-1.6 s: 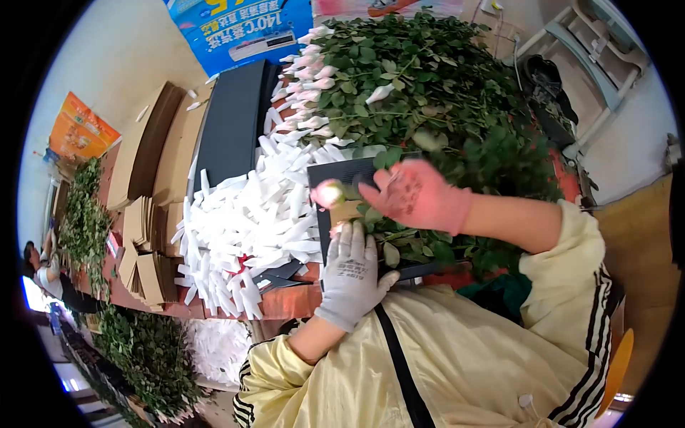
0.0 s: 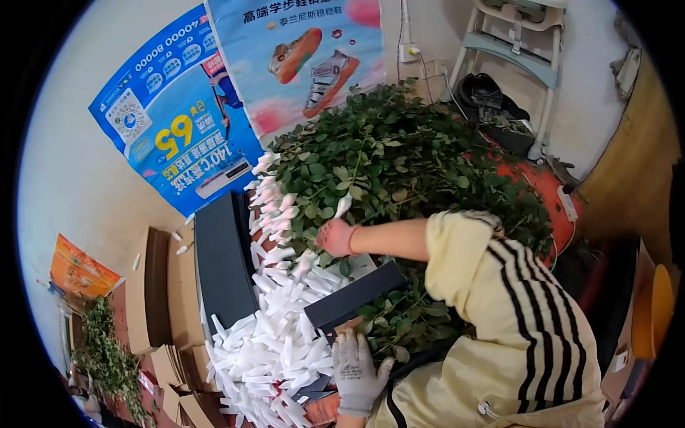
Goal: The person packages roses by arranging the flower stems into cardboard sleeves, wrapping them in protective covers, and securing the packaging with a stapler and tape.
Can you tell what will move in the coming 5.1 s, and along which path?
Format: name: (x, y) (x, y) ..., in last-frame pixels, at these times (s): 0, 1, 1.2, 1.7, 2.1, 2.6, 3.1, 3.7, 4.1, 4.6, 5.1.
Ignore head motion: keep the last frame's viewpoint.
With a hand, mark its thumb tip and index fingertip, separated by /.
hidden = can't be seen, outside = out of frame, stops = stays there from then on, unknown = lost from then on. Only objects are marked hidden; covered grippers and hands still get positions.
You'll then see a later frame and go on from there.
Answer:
small bunch of netted roses: hidden hidden hidden hidden hidden (379, 73) (509, 19) (298, 109) (295, 133) hidden hidden
leafy bunch of netted roses: hidden hidden hidden hidden hidden hidden hidden hidden hidden (287, 88) (320, 202)
right hand: (331, 243)/(328, 241) (350, 107)/(338, 98) (355, 157)/(346, 155) (301, 104)/(298, 90) (326, 191)/(324, 187) (383, 83)/(390, 82) (518, 12)/(519, 7) (312, 111)/(305, 99) (304, 149)/(296, 139) (319, 91)/(309, 81) (348, 223)/(335, 208)

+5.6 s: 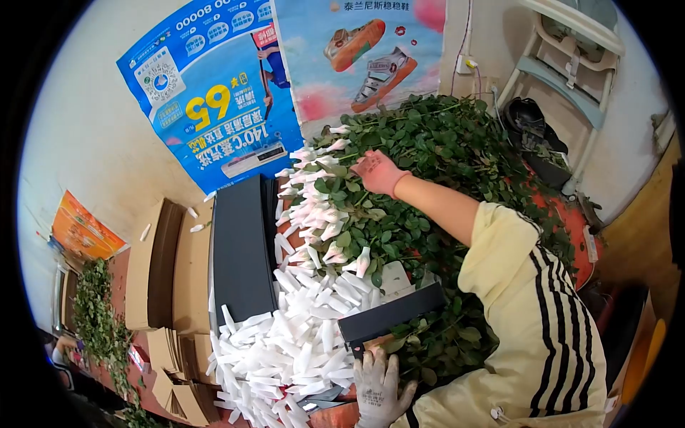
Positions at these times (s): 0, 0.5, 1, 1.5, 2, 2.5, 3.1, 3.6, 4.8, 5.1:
rose with white net on its bud: hidden (365, 53) (345, 185) hidden hidden hidden hidden hidden hidden hidden
long-stemmed pink rose: hidden hidden hidden (505, 18) (613, 86) (416, 363) (386, 379) (412, 361) hidden hidden
white foam net bud sleeve: hidden hidden hidden hidden hidden (367, 380) (362, 389) (308, 409) hidden hidden
left hand: (413, 382)/(394, 357) (400, 385)/(392, 356) (398, 384)/(388, 360) (377, 394)/(364, 370) (375, 426)/(320, 377) (377, 416)/(355, 376) (342, 411)/(336, 398) (311, 403)/(270, 382) (428, 391)/(414, 360) (428, 373)/(415, 344)
right hand: (366, 177)/(362, 173) (399, 70)/(393, 58) (358, 190)/(360, 188) (509, 17)/(514, 14) (621, 95)/(628, 75) (453, 343)/(444, 317) (414, 361)/(394, 354) (443, 346)/(433, 346) unknown

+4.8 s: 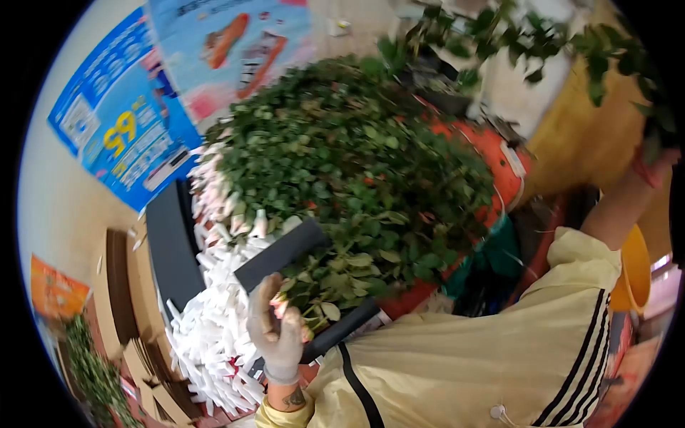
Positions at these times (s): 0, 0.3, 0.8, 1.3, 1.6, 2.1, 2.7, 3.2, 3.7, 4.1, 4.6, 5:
long-stemmed pink rose: (578, 45) (621, 188) (507, 293) hidden hidden hidden hidden hidden hidden hidden hidden hidden
long-stemmed peach-pink rose: hidden hidden hidden hidden hidden hidden (218, 54) (303, 115) (262, 210) (269, 244) (265, 265) (319, 214)
white foam net bud sleeve: hidden hidden hidden hidden hidden hidden (192, 58) (304, 161) (251, 252) (275, 260) (266, 284) hidden
left hand: (287, 310)/(266, 280) (290, 294)/(275, 269) (260, 298)/(247, 277) (240, 316)/(227, 300) (216, 324)/(206, 311) (241, 327)/(232, 314) (225, 352)/(220, 342) (237, 308)/(193, 269) (248, 272)/(225, 247) (275, 282)/(237, 254) (247, 320)/(233, 314) (175, 328)/(162, 321)

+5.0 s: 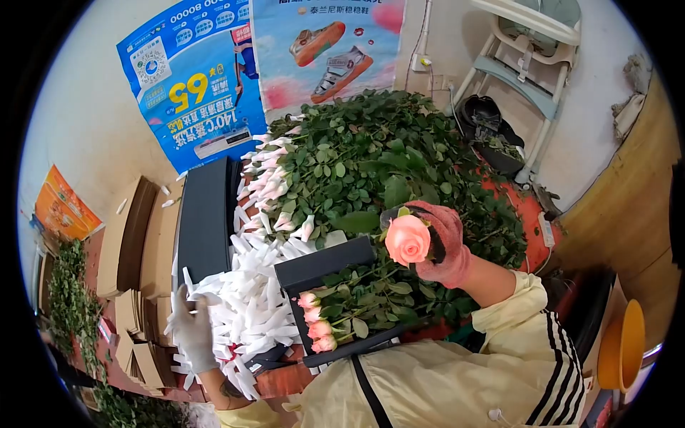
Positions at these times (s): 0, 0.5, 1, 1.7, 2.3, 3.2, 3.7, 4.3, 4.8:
long-stemmed peach-pink rose: (408, 235) (404, 262) (442, 216) (324, 394) outside outside outside outside (275, 422)
left hand: (197, 298)/(185, 287) (398, 294)/(387, 239) (366, 325)/(344, 276) (274, 426)/(250, 409) outside outside outside outside outside/(268, 418)
right hand: (406, 249)/(407, 214) (407, 261)/(400, 234) (438, 231)/(430, 208) (391, 211)/(384, 189) outside outside outside outside/(300, 421) (371, 371)/(370, 360)

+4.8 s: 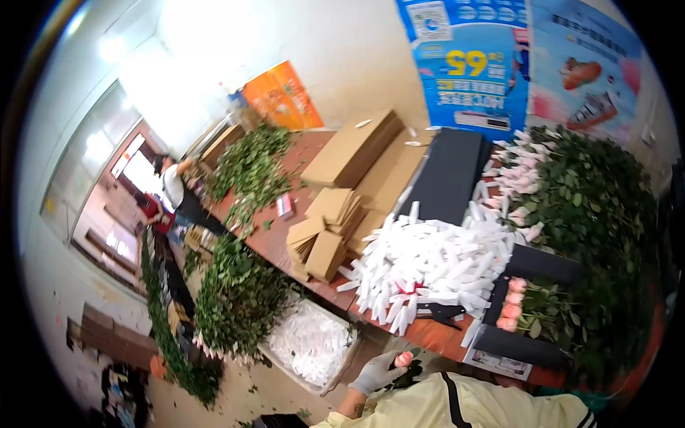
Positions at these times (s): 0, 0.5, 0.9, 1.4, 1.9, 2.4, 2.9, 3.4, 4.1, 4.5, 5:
long-stemmed peach-pink rose: (406, 361) (430, 371) (404, 365) (400, 361) (410, 364) (407, 368) (411, 369) (407, 368) (406, 364) (397, 381) (391, 390)
metal tweezers: hidden hidden hidden hidden hidden hidden hidden (492, 364) (476, 358) (462, 412) (418, 427)
left hand: (404, 369)/(401, 354) (421, 377)/(430, 368) (398, 372)/(405, 361) (398, 372)/(404, 355) (406, 373)/(413, 359) (404, 377)/(412, 363) (408, 378)/(415, 363) (404, 377)/(412, 362) (403, 375)/(410, 356) (396, 386)/(405, 365) (393, 394)/(401, 376)
right hand: (487, 376)/(492, 367) outside outside (493, 372)/(495, 367) (508, 374)/(511, 361) (502, 352)/(507, 347) (499, 361)/(500, 350) (499, 366)/(504, 357) (456, 362)/(465, 349) (446, 408)/(447, 400) (407, 424)/(412, 410)

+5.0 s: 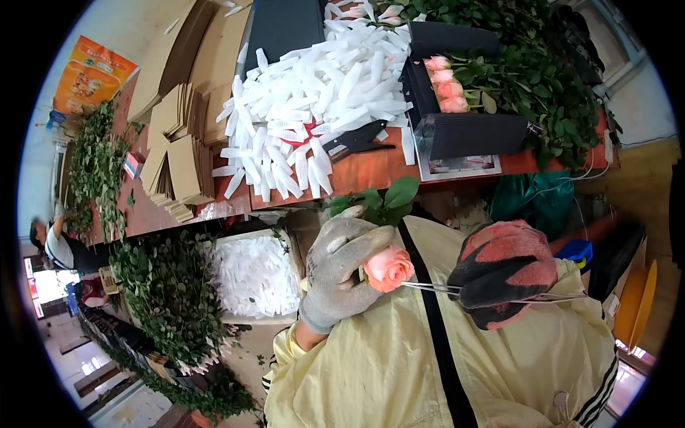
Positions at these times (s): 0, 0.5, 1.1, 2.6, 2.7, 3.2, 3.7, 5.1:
long-stemmed peach-pink rose: (387, 266) (384, 268) (392, 269) (379, 247) (380, 245) (395, 243) (481, 225) (442, 51)
metal tweezers: (487, 293) (486, 291) (490, 294) (468, 208) (472, 194) (466, 174) hidden hidden
left hand: (393, 270)/(386, 236) (392, 275)/(385, 237) (401, 277)/(397, 238) (395, 261)/(379, 218) (394, 260)/(379, 216) (409, 256)/(400, 217) (490, 236)/(492, 188) (485, 99)/(460, 68)
right hand: (465, 299)/(459, 274) (457, 303)/(452, 279) (462, 308)/(478, 281) (469, 217)/(465, 202) (469, 197)/(471, 185) (459, 188)/(466, 166) (465, 237)/(473, 203) (467, 58)/(453, 49)

